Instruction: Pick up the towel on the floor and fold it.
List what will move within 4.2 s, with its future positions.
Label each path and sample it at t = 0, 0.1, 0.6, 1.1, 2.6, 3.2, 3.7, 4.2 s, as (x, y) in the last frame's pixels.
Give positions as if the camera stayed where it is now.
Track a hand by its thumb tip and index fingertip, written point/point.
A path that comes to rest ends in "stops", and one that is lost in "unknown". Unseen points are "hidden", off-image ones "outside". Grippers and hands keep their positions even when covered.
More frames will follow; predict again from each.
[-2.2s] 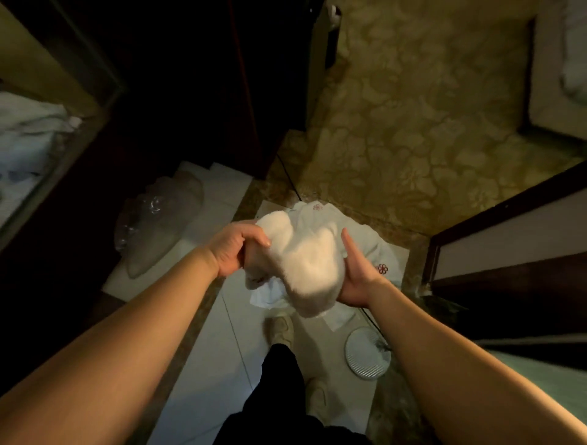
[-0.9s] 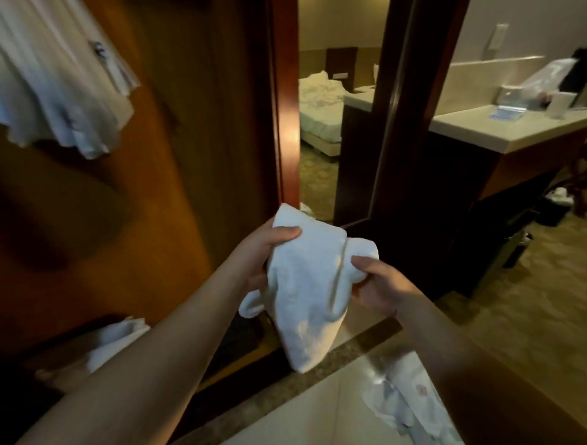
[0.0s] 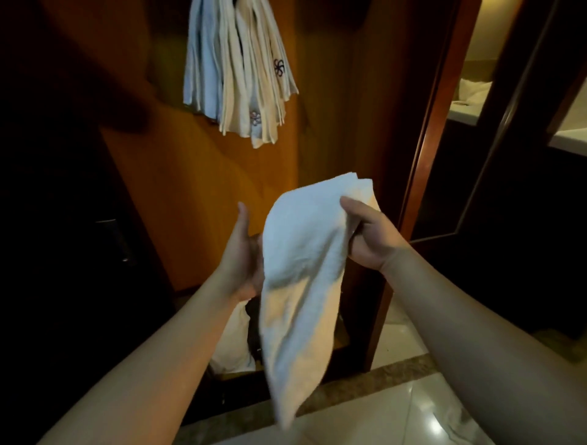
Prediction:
white towel with red flower: (305, 275) (305, 281) (311, 291) (299, 282) (293, 300) (310, 345) (308, 346) (313, 346)
left hand: (244, 201)/(302, 221) (247, 197)/(298, 214) (307, 255)/(312, 235) (283, 194)/(264, 185) (222, 201)/(230, 210) (300, 247)/(320, 244) (294, 262)/(311, 246) (301, 274)/(317, 248)
right hand: (336, 203)/(318, 197) (327, 219)/(309, 212) (335, 204)/(314, 214) (310, 190)/(304, 187) (363, 199)/(363, 199) (321, 240)/(304, 236) (322, 252)/(302, 246) (318, 266)/(309, 246)

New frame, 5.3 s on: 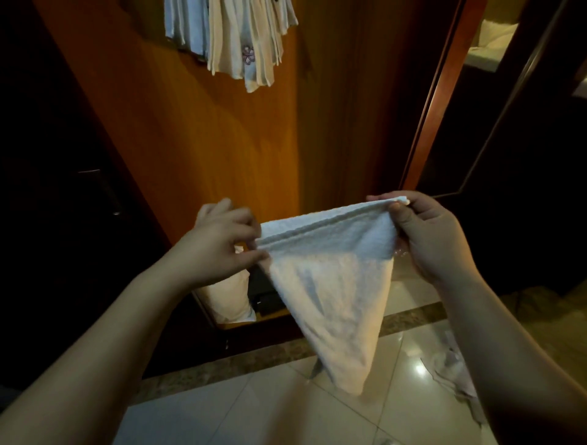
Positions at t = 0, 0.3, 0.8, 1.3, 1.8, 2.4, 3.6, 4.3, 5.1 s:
white towel with red flower: (334, 284) (328, 270) (322, 258) (308, 255) (302, 275) (307, 299) (305, 261) (310, 250) (289, 269)
left hand: (270, 254)/(254, 255) (260, 230)/(249, 231) (253, 215)/(247, 213) (244, 175)/(250, 171) (245, 204)/(250, 200) (247, 235)/(250, 236) (283, 240)/(294, 223) (290, 197)/(302, 200) (271, 178)/(264, 186)
right hand: (390, 196)/(376, 193) (389, 195)/(375, 192) (387, 170)/(379, 170) (378, 167)/(364, 161) (371, 213)/(340, 212) (340, 221)/(332, 230) (328, 186)/(303, 214) (311, 161)/(329, 196) (289, 290)/(283, 278)

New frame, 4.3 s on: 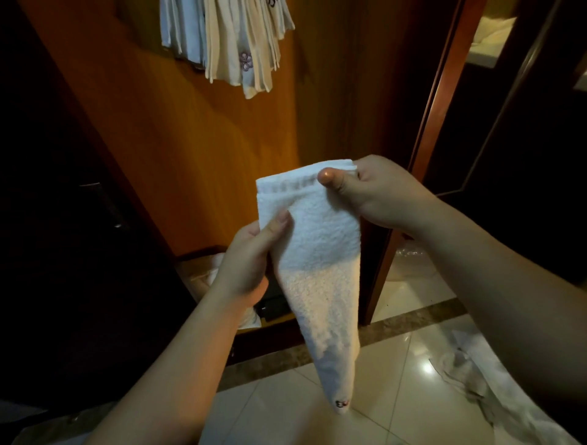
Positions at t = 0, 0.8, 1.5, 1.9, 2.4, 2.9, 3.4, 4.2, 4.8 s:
white towel with red flower: (318, 261) (297, 280) (313, 294) (327, 269) (318, 218) (315, 118) (344, 81) (344, 97) (310, 142)
left hand: (296, 208)/(308, 210) (275, 187)/(267, 195) (270, 181)/(263, 185) (262, 187)/(306, 208) (306, 212)/(290, 197) (303, 169)/(270, 137) (295, 176)/(294, 177) (246, 216)/(246, 217) (211, 212)/(212, 198)
right hand: (317, 171)/(336, 205) (298, 303)/(290, 288) (344, 275)/(307, 271) (354, 195)/(315, 194) (338, 128)/(313, 137) (319, 20)/(316, 60) outside/(373, 30) (397, 18)/(393, 41) (399, 73)/(384, 79)

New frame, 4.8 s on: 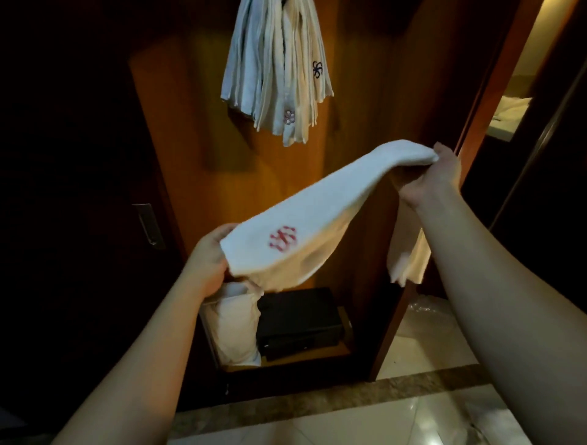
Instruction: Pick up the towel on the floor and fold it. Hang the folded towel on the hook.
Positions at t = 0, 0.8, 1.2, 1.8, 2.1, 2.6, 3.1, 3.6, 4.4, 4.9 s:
white towel with red flower: (344, 193) (337, 210) (334, 195) (339, 155) (340, 134) (326, 54) (304, 31) outside outside outside
left hand: (248, 243)/(252, 230) (238, 258)/(232, 248) (261, 263)/(290, 268) (290, 276)/(287, 271) (279, 220)/(312, 243) (269, 76)/(303, 94) (229, 27)/(236, 30) outside outside outside
right hand: (425, 146)/(412, 149) (410, 180)/(384, 179) (391, 156)/(376, 151) (401, 122)/(383, 129) (378, 98)/(358, 112) (355, 7)/(339, 33) (386, 23)/(379, 38) outside outside (338, 4)/(332, 18)

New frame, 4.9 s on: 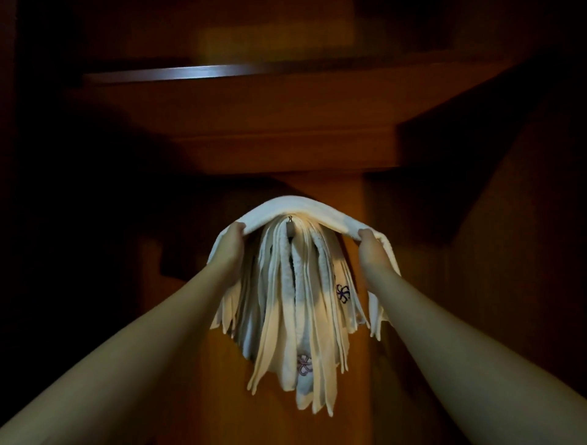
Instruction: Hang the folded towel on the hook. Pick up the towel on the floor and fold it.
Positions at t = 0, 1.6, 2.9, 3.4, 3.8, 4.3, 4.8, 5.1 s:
white towel with red flower: (295, 206) (290, 207) (232, 308) stops
left hand: (245, 224)/(255, 230) (209, 277)/(225, 289) unknown
right hand: (360, 230)/(356, 240) (380, 276)/(379, 276) unknown

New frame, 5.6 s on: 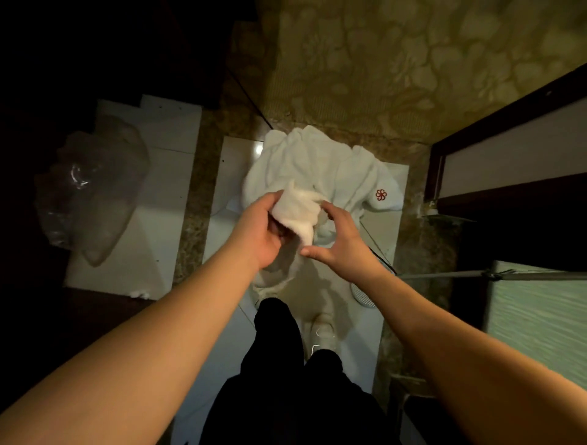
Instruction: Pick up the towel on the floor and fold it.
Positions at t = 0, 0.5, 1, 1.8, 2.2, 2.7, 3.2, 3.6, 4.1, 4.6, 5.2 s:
white towel with pale pink flower: (293, 220) (255, 219) outside hidden hidden hidden hidden hidden hidden hidden hidden
left hand: (283, 194)/(294, 197) (119, 282)/(173, 260) unknown
right hand: (300, 254)/(323, 207) (296, 298)/(314, 297) unknown

